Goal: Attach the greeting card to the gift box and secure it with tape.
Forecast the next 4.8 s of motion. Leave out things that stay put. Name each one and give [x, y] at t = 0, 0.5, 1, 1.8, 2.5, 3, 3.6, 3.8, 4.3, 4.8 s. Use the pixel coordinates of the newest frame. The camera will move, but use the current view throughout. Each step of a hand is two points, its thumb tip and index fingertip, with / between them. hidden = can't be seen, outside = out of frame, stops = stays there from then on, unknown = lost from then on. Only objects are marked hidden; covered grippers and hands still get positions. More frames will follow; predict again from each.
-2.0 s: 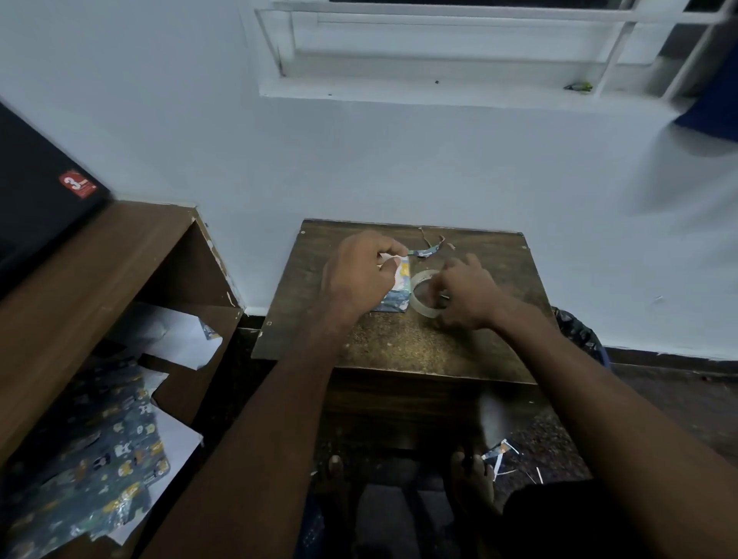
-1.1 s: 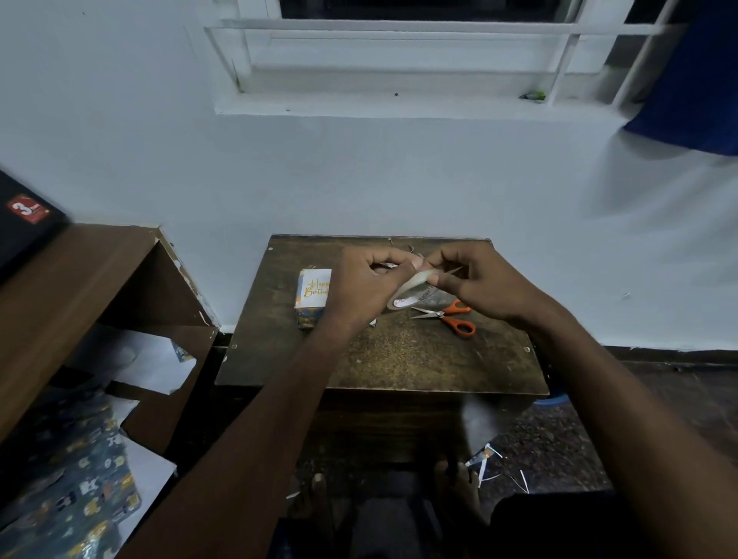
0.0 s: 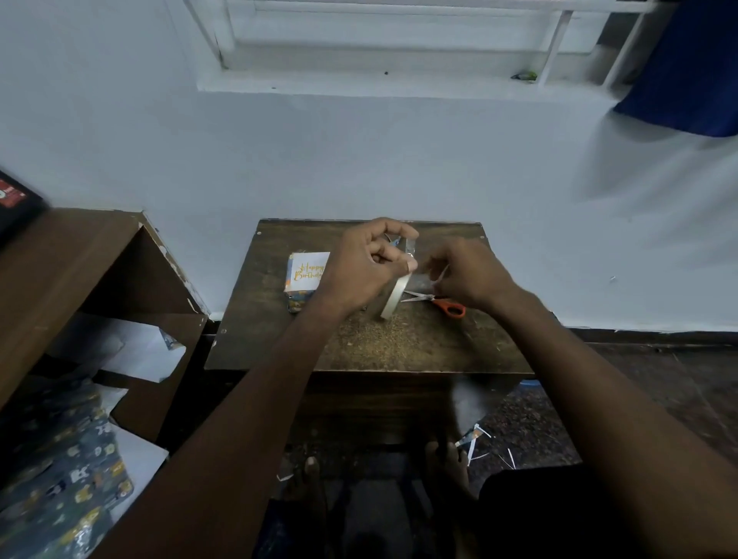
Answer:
roll of clear tape: [395, 294] [396, 292] [395, 285] [400, 286] [397, 286] [392, 285] [396, 282] [401, 279] [400, 270] [410, 289]
orange-handled scissors: [441, 303] [438, 296] [451, 263] [439, 260] [432, 261] [450, 289] [444, 297] stops
left hand: [415, 265]/[413, 238] [384, 250]/[409, 232] [381, 246]/[411, 230] [381, 243]/[413, 230] [381, 240]/[408, 220] [400, 259]/[398, 216] [408, 257]/[400, 210] [404, 251]/[393, 206] [373, 255]/[371, 215] [345, 274]/[372, 260]
right hand: [431, 289]/[429, 283] [447, 295]/[444, 282] [471, 279]/[452, 265] [454, 278]/[439, 263] [442, 277]/[428, 260] [458, 292]/[449, 285] [417, 267]/[413, 267] [417, 267]/[414, 263] [415, 278]/[411, 259] [400, 285]/[417, 284]

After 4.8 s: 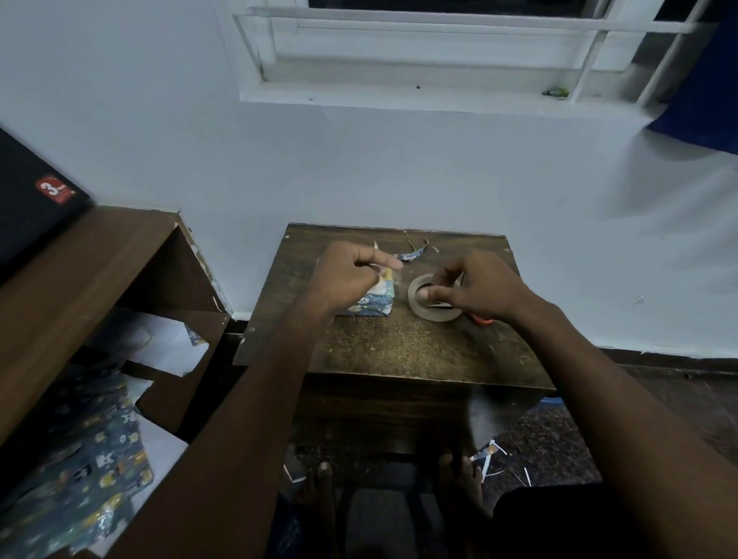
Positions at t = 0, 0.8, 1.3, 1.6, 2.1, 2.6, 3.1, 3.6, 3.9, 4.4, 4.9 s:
wrapped gift box with birthday card: [369, 293] [355, 285] [355, 284] [356, 283] [356, 282] [354, 284] [374, 268] [354, 274] [352, 276] [338, 276] [338, 276]
roll of clear tape: [435, 297] [446, 295] [452, 293] [452, 293] [452, 293] [452, 293] [452, 293] [434, 296] [431, 294] [425, 278] [420, 275]
left hand: [371, 280]/[398, 268] [363, 310]/[380, 285] [376, 298]/[381, 282] [376, 283]/[381, 281] [383, 280]/[379, 278] [327, 254]/[320, 249] [336, 250]/[336, 241] [317, 246]/[331, 272] [318, 248]/[314, 273] [418, 275]/[420, 257] [413, 257]/[411, 259]
right hand: [424, 294]/[441, 293] [379, 310]/[377, 287] [368, 300]/[376, 283] [369, 300]/[376, 283] [375, 301]/[381, 287] [379, 311]/[400, 255] [402, 291]/[408, 240] [434, 289]/[427, 273] [430, 323]/[432, 311] [440, 272]/[436, 275] [415, 278]/[415, 271]

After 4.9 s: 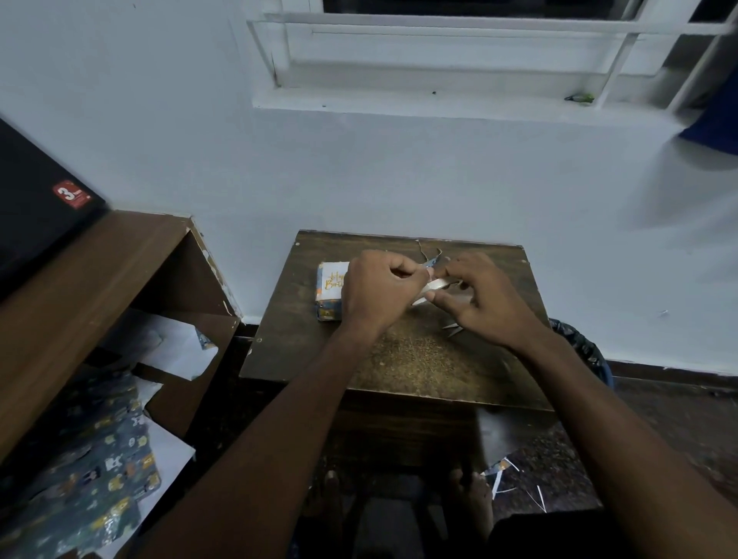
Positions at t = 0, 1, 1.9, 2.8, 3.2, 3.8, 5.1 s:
roll of clear tape: [434, 290] [445, 285] [445, 273] [481, 288] [488, 292] [480, 296] [472, 351]
orange-handled scissors: [457, 328] [457, 328] [457, 328] [457, 328] [519, 340] [489, 353] [535, 401]
left hand: [426, 270]/[424, 272] [426, 295]/[424, 296] [430, 269]/[424, 283] [447, 296]/[438, 307] [464, 327]/[457, 309] [435, 319]/[432, 304] [466, 323]/[448, 339]
right hand: [428, 292]/[428, 284] [434, 305]/[436, 294] [433, 298]/[434, 285] [488, 291]/[479, 278] [500, 312]/[487, 303] [489, 321]/[482, 309] [493, 351]/[495, 351]

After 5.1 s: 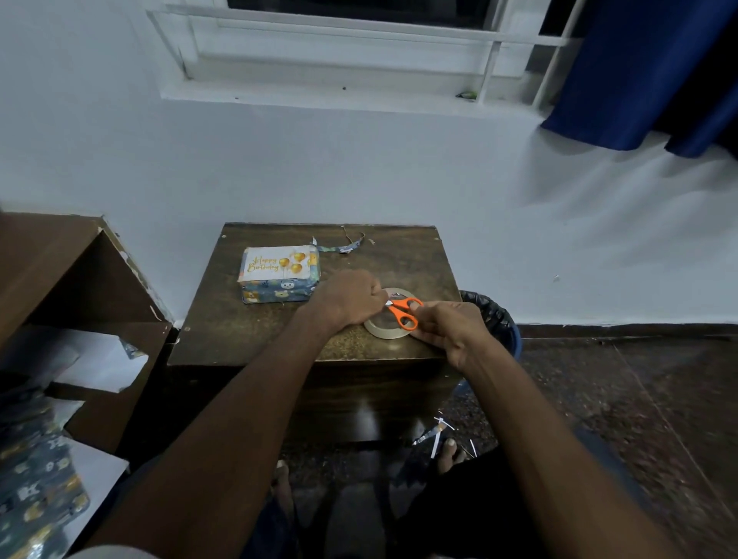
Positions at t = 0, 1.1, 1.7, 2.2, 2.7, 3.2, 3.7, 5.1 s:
roll of clear tape: [390, 313] [433, 374] [432, 388] [442, 406] [418, 404] [406, 387] [401, 386] hidden
orange-handled scissors: [399, 311] [449, 389] [443, 401] [455, 415] [426, 413] [409, 394] [404, 392] [400, 397]
wooden cabinet door: [329, 401] [329, 401] [329, 401] [323, 421] [317, 455] [313, 451] [313, 451] [302, 422]
left hand: [384, 291]/[371, 308] [390, 371]/[394, 359] [384, 354]/[392, 350] [382, 385]/[391, 384] [371, 397]/[375, 391] [393, 421]/[389, 404] [389, 414]/[375, 365] [384, 367]/[378, 332]
right hand: [409, 313]/[412, 313] [455, 376]/[453, 371] [453, 390]/[450, 387] [468, 403]/[468, 401] [437, 410]/[436, 406] [416, 396]/[416, 397] [442, 395]/[423, 389] [477, 383]/[423, 389]

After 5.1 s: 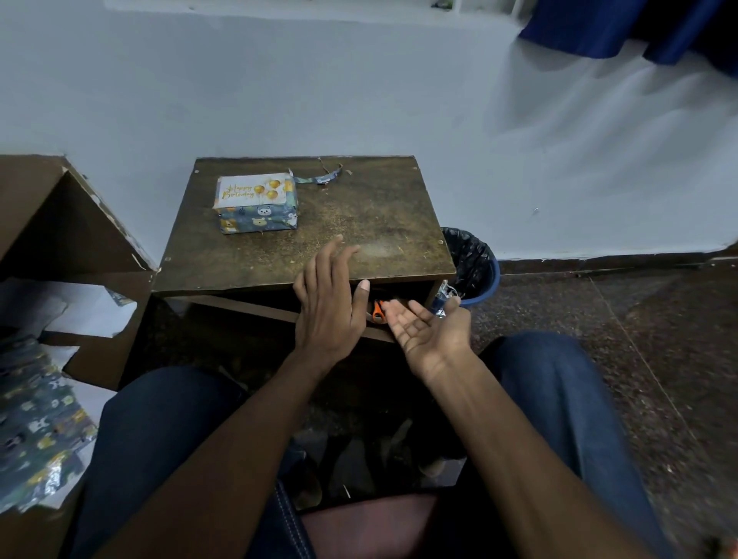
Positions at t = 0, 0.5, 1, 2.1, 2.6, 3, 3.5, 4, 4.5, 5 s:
wooden cabinet door: [288, 340] [316, 320] stops
patterned wrapping paper scrap: [323, 177] [323, 177] [323, 177] [304, 172] [333, 192] [333, 174] [326, 160] [321, 159] [382, 158] [471, 166]
small white paper sliver: hidden hidden hidden hidden hidden [324, 201] [324, 201] [322, 205] [393, 177] [483, 193]
left hand: [362, 283]/[355, 251] [357, 265]/[373, 264] [339, 200]/[340, 195] [301, 178]/[304, 176] [327, 191]/[337, 182] [326, 177]/[323, 178] [311, 164]/[314, 165] [305, 164]/[310, 165] [373, 163]/[374, 159] [457, 185]/[466, 188]
right hand: [450, 295]/[400, 304] [437, 270]/[387, 269] [363, 200]/[355, 189] [319, 185]/[308, 184] [337, 193]/[339, 173] [368, 192]/[360, 182] [359, 191]/[345, 187] [330, 201]/[328, 202] [402, 169]/[401, 174] [497, 200]/[488, 189]

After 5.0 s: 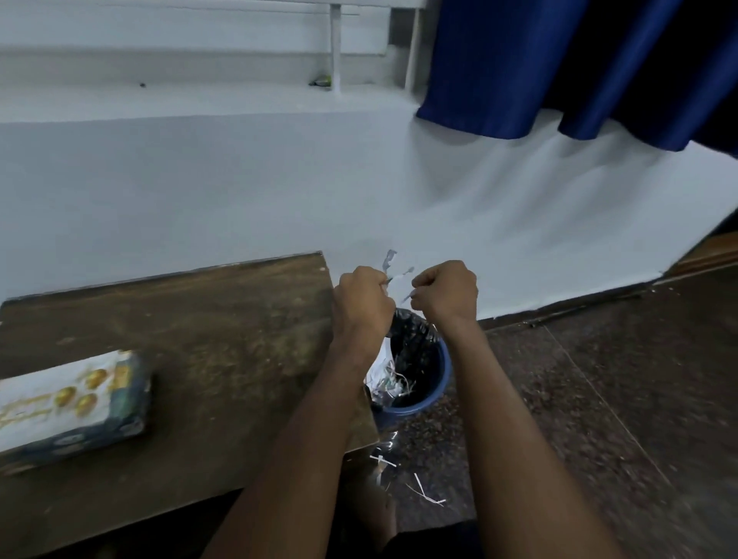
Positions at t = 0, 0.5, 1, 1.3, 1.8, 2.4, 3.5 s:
wrapped gift box with birthday card: [69, 409] [69, 409] [69, 409] [69, 409] [78, 404] [184, 326] [157, 336]
left hand: [375, 292]/[387, 293] [379, 295]/[397, 279] [365, 286]/[378, 282] [258, 299]/[271, 289] [21, 356]/[25, 375] [157, 375]/[129, 296] [154, 341]/[124, 285]
right hand: [426, 301]/[413, 290] [433, 292]/[416, 274] [386, 274]/[379, 266] [278, 294]/[253, 292] [75, 470]/[85, 356] [198, 358]/[202, 277] [138, 373]/[184, 284]

